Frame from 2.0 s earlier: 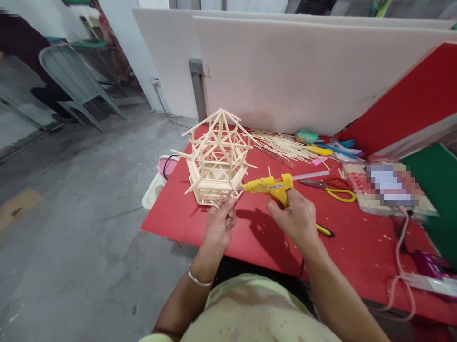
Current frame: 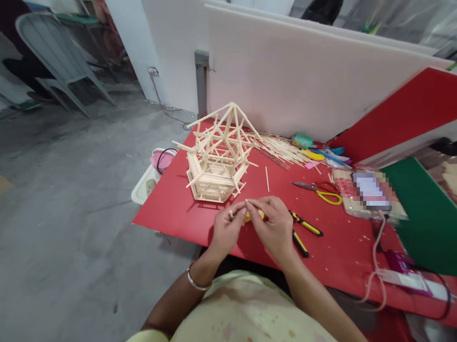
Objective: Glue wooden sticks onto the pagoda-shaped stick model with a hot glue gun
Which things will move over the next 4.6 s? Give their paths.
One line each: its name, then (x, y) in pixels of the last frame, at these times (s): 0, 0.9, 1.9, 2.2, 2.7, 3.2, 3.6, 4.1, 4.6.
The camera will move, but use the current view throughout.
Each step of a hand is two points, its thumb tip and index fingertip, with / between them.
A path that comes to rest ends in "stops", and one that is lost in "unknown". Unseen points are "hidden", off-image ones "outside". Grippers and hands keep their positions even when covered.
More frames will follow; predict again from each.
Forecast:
yellow hot glue gun: (254, 216) (254, 216) (254, 216) (254, 216) (254, 216) (254, 216) (258, 217) (259, 216) (279, 173)
short wooden stick: (231, 215) (215, 204) (217, 203) (217, 204) (221, 212) (242, 216) (237, 212) (222, 202) (226, 193)
tiny wooden stick piece: (246, 201) (232, 188) (232, 187) (232, 187) hidden hidden hidden hidden hidden
left hand: (251, 210)/(249, 204) (228, 200)/(234, 201) (230, 199)/(236, 200) (229, 199)/(236, 199) (219, 197)/(236, 201) (250, 219)/(255, 220) (244, 220)/(239, 216) (225, 213)/(220, 207) (222, 205)/(221, 198)
right hand: (251, 206)/(248, 202) (236, 187)/(237, 189) (235, 187)/(236, 189) (235, 186)/(237, 189) (236, 214)/(232, 209) (254, 236)/(249, 232) (277, 232)/(279, 224) (271, 229)/(267, 220) (275, 186)/(288, 186)

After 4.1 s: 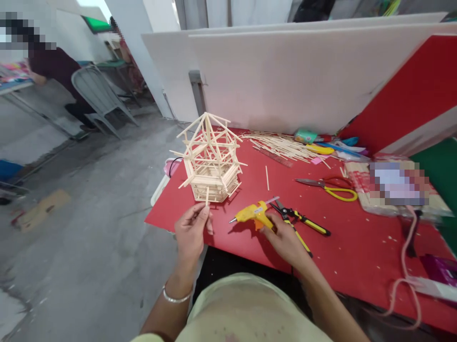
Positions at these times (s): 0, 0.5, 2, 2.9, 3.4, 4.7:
yellow hot glue gun: (254, 214) (266, 170) (255, 174) (256, 176) (255, 174) (251, 169)
short wooden stick: (207, 199) (212, 191) (216, 191) (218, 190) (218, 190) (215, 190)
left hand: (208, 208)/(207, 204) (208, 202)/(208, 196) stops
right hand: (264, 226)/(262, 217) (259, 182)/(273, 181) (261, 183)/(266, 180) (263, 186)/(267, 181) (262, 184)/(266, 181) (255, 178)/(260, 174)

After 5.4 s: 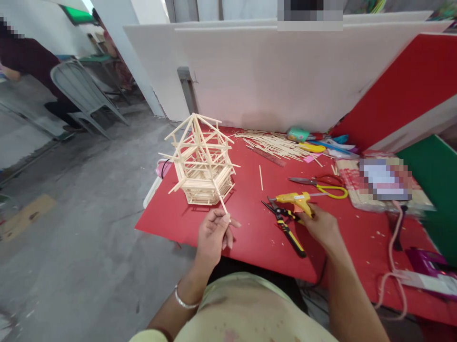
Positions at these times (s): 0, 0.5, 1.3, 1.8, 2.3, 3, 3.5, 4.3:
short wooden stick: (224, 206) (230, 206) (220, 189) stops
left hand: (229, 215)/(227, 219) (235, 215)/(232, 220) (213, 198)/(222, 199) (214, 188)/(222, 189) (215, 187)/(224, 187) (216, 188)/(223, 187) (217, 188)/(222, 187) (217, 188)/(219, 187)
right hand: (301, 211)/(302, 207) (286, 210)/(286, 200) (230, 205)/(221, 199) (224, 200)/(214, 193) (224, 201)/(215, 195) (224, 201)/(214, 196) (223, 201)/(214, 196) (221, 199)/(216, 189)

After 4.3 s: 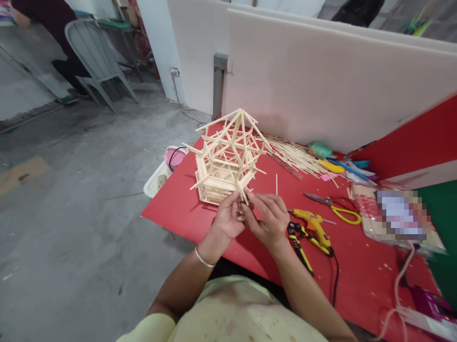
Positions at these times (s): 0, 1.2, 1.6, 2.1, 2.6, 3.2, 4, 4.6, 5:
left hand: (240, 192)/(243, 191) (243, 195)/(246, 192) (241, 195)/(245, 193) (243, 196)/(245, 195) (244, 196)/(245, 196) (243, 198)/(244, 196) (240, 200)/(242, 201) (227, 207)/(230, 204) (233, 202)/(233, 183)
right hand: (247, 206)/(249, 196) (246, 204)/(247, 198) (247, 205)/(246, 199) (246, 206)/(244, 200) (247, 206)/(244, 200) (247, 205)/(244, 199) (247, 206)/(248, 196) (264, 206)/(260, 184) (259, 206)/(258, 184)

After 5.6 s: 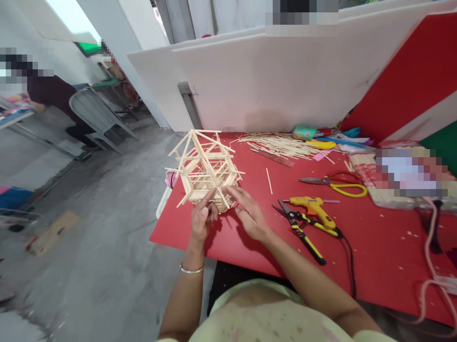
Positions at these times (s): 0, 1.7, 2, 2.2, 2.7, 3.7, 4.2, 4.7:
yellow hot glue gun: (311, 204) (308, 202) (325, 197) (349, 196) (291, 182) (272, 165) stops
pagoda-shaped stick model: (204, 173) (208, 174) (209, 173) (207, 173) (207, 173) (217, 171) stops
left hand: (206, 207)/(214, 190) (205, 207)/(217, 218) (211, 207)/(211, 205) (209, 206)/(211, 210) (211, 207)/(209, 202) (237, 201)/(229, 201) stops
right hand: (236, 208)/(226, 189) (310, 213)/(313, 211) (323, 212)/(326, 207) (346, 219)/(347, 220) (284, 208)/(299, 209) (277, 179)/(285, 168) stops

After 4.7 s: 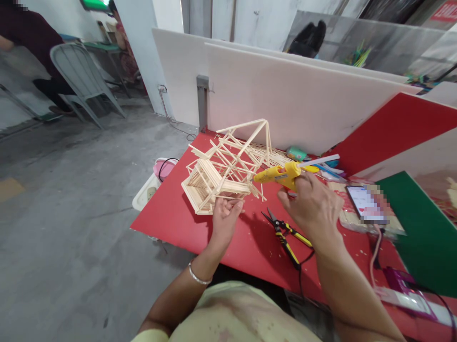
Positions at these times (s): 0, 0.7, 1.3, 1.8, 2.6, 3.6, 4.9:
yellow hot glue gun: (281, 175) (278, 175) (276, 174) (261, 177) (262, 190) (264, 197) (238, 178)
pagoda-shaped stick model: (227, 169) (225, 168) (219, 167) (210, 168) (209, 175) (219, 176) (196, 169)
left hand: (243, 201)/(232, 202) (239, 201)/(230, 199) (230, 200)/(223, 197) (216, 201)/(213, 200) (213, 210)/(210, 207) (217, 205)/(223, 191) (188, 199)/(192, 183)
right hand: (287, 187)/(292, 182) (282, 186)/(288, 181) (279, 187)/(288, 184) (262, 188)/(268, 185) (255, 202)/(269, 207) (261, 208)/(267, 210) (241, 192)/(246, 182)

